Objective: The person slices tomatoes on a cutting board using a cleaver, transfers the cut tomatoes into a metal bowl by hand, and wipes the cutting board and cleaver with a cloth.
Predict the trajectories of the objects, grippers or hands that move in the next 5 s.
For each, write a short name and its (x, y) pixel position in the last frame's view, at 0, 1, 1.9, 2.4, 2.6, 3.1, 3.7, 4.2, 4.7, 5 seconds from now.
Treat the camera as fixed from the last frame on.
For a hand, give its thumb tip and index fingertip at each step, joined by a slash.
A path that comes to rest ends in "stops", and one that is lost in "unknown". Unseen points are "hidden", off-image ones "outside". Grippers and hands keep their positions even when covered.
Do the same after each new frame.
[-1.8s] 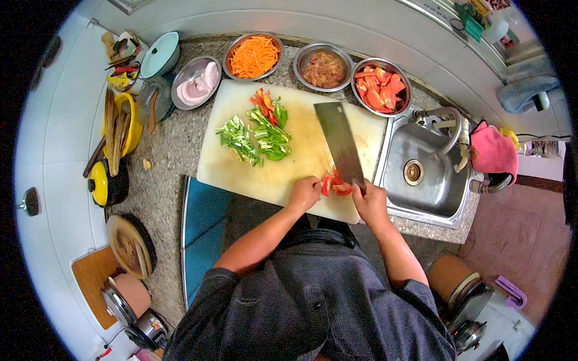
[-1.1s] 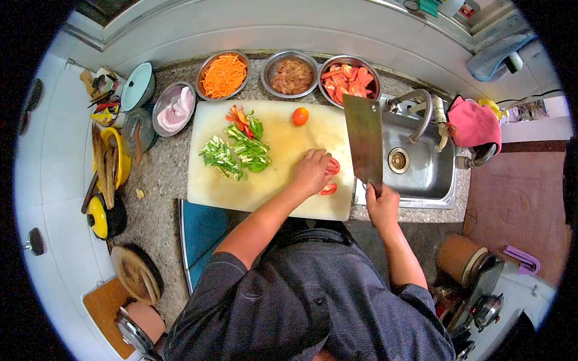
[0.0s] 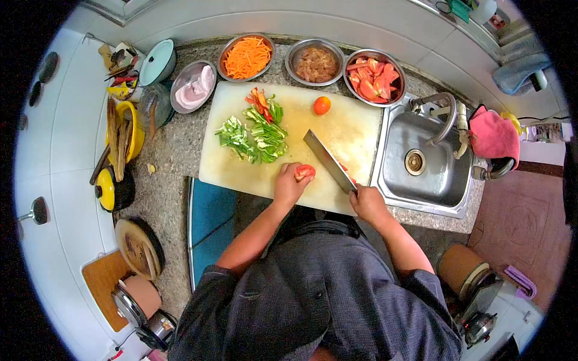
cleaver with wooden handle: (330, 162) (317, 155) (316, 169) (311, 157) (314, 154) (311, 160) (298, 168) (326, 185) (356, 163) (377, 171)
red tomato half: (305, 172) (315, 179) (314, 180) (316, 182) (319, 176) hidden hidden hidden hidden hidden
bunch of tomato slices: (346, 172) (346, 172) (346, 172) (346, 172) (346, 172) (346, 172) (337, 162) (348, 171) (336, 166) (336, 166)
left hand: (310, 174)/(301, 163) (314, 176)/(312, 174) (313, 178)/(308, 177) (316, 180)/(311, 177) (317, 175)/(314, 170) (339, 198)/(336, 182) (348, 184)/(345, 174) (342, 161)/(339, 157) (306, 100)/(300, 98) (329, 108)/(326, 91)
right hand: (351, 191)/(354, 188) (338, 183)/(344, 182) (339, 199)/(344, 198) (331, 186)/(337, 185) (337, 186)/(342, 181) (351, 188)/(353, 176) (352, 194)/(353, 190) (356, 199)/(357, 192) (373, 201)/(381, 189) (383, 211)/(389, 210)

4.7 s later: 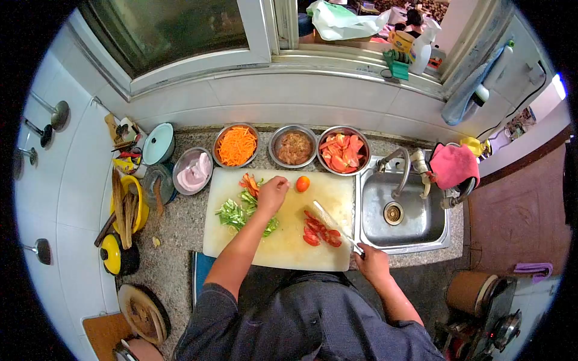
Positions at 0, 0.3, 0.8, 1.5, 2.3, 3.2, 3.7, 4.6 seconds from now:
cleaver with wooden handle: (335, 226) (354, 228) (360, 238) (330, 233) (361, 178) (362, 213) (325, 226) (309, 229)
small orange-red tomato: (303, 184) (304, 182) (294, 184) (296, 185) hidden (307, 203) (304, 230) (301, 230)
bunch of tomato slices: (320, 232) (320, 232) (320, 232) (321, 233) (354, 147) hidden hidden hidden
left hand: (289, 181)/(284, 180) (308, 185)/(304, 171) (296, 193)/(292, 178) (330, 237)/(320, 215) (359, 144)/(352, 134) (313, 204)/(305, 197) (306, 227)/(297, 221) (304, 229)/(296, 227)
right hand: (355, 252)/(360, 242) (365, 259)/(371, 257) (367, 263)/(369, 267) (332, 257)/(332, 263) (362, 195)/(361, 202) (371, 241)/(374, 243) (343, 253)/(350, 251) (327, 248)/(331, 247)

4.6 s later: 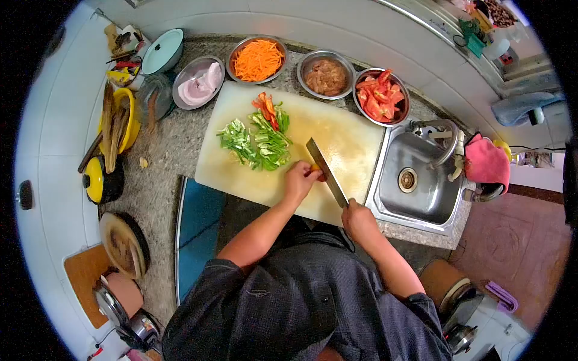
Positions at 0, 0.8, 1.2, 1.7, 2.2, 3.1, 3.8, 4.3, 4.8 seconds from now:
cleaver with wooden handle: (327, 173) (332, 184) (324, 167) (320, 166) (319, 177) (319, 182) (351, 150) (347, 157) (326, 167)
small orange-red tomato: (317, 171) (319, 180) (318, 181) (317, 183) (318, 185) (316, 189) (335, 179) (333, 185) (310, 185)
left hand: (319, 171)/(310, 166) (316, 180)/(312, 173) (314, 181)/(312, 174) (313, 181)/(311, 177) (311, 183)/(307, 179) (310, 184)/(307, 182) (332, 197)/(332, 184) (331, 199)/(336, 189) (309, 193)/(307, 179)
right hand: (342, 201)/(346, 201) (355, 216)/(359, 215) (343, 199)/(348, 199) (339, 198)/(344, 197) (339, 209)/(343, 208) (338, 214)/(343, 213) (363, 187)/(368, 187) (363, 194)/(368, 195) (344, 199)/(349, 199)

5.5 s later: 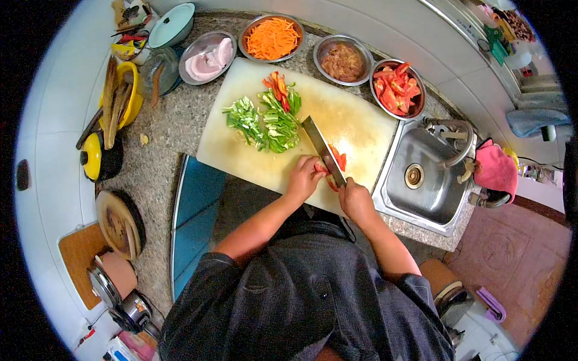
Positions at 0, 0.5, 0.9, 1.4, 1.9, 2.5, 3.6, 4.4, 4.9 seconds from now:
cleaver with wooden handle: (323, 152) (334, 154) (324, 164) (325, 152) (329, 156) (315, 164) (344, 170) (415, 143) (412, 178)
small orange-red tomato: (325, 168) (326, 170) (324, 165) (323, 168) (334, 168) (339, 159) (341, 152) (414, 90) hidden
left hand: (322, 170)/(319, 156) (317, 168)/(315, 158) (314, 168)/(313, 160) (317, 167)/(313, 160) (307, 173)/(305, 164) (354, 194)/(349, 179) (345, 179)/(348, 146) (423, 98)/(419, 76) (421, 97)/(418, 75)
right hand: (343, 185)/(349, 186) (350, 194)/(356, 195) (342, 201)/(346, 200) (343, 189)/(348, 190) (357, 198)/(359, 186) (353, 205)/(350, 187) (340, 197)/(337, 203) (412, 172)/(407, 177) (410, 208)/(406, 213)

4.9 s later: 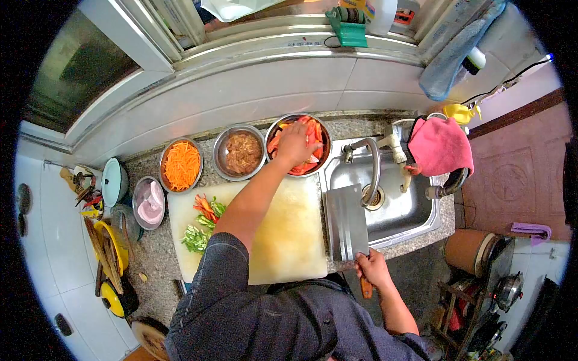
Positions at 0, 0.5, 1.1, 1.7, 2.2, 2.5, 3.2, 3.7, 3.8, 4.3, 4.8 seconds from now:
cleaver with wooden handle: (347, 224) (354, 220) (338, 214) (326, 242) (241, 255) (199, 271) (188, 283) (192, 275) (195, 275) stops
pink cloth: (441, 146) (441, 146) (441, 146) (450, 142) (363, 237) (274, 232) (276, 230) (269, 246) (271, 250) (325, 216) (358, 201)
left hand: (318, 141)/(305, 119) (319, 167)/(311, 153) (326, 264)/(325, 250) (305, 286)/(306, 275) (250, 305)/(242, 298) (224, 315)/(215, 310) (217, 319)/(208, 315) (218, 314)/(208, 310) (219, 314)/(210, 309) (221, 314)/(212, 310) (225, 316)/(215, 313)
right hand: (357, 252)/(357, 257) (360, 244)/(358, 249) (393, 215)/(392, 209) (479, 144)/(479, 134) (409, 244)/(407, 226) (274, 233)/(274, 213) (259, 251)/(255, 235) (262, 271)/(254, 257) (264, 273)/(253, 261) (312, 237)/(315, 226) (339, 204)/(340, 195)

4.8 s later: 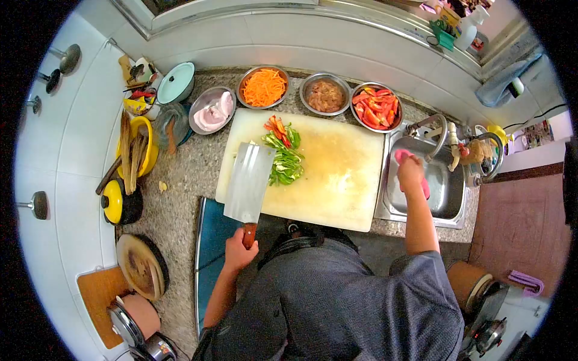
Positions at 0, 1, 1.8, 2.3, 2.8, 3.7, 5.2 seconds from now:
cleaver with wooden handle: (249, 183) (315, 172) (384, 186) (401, 186) (348, 180) (339, 190) (289, 131)
pink cloth: (411, 171) (422, 213) (438, 205) (404, 201) (525, 187) (502, 139) (478, 160)
left hand: (257, 239)/(246, 233) (294, 223)/(288, 213) (349, 229)/(348, 218) (366, 235)/(363, 225) (323, 233)/(322, 225) (319, 240)/(316, 230) (278, 224)/(274, 228)
right hand: (399, 165)/(401, 159) (410, 223)/(415, 218) (445, 204)/(446, 195) (414, 185)/(408, 178) (526, 197)/(530, 184) (508, 144)/(509, 133) (325, 140)/(314, 130)

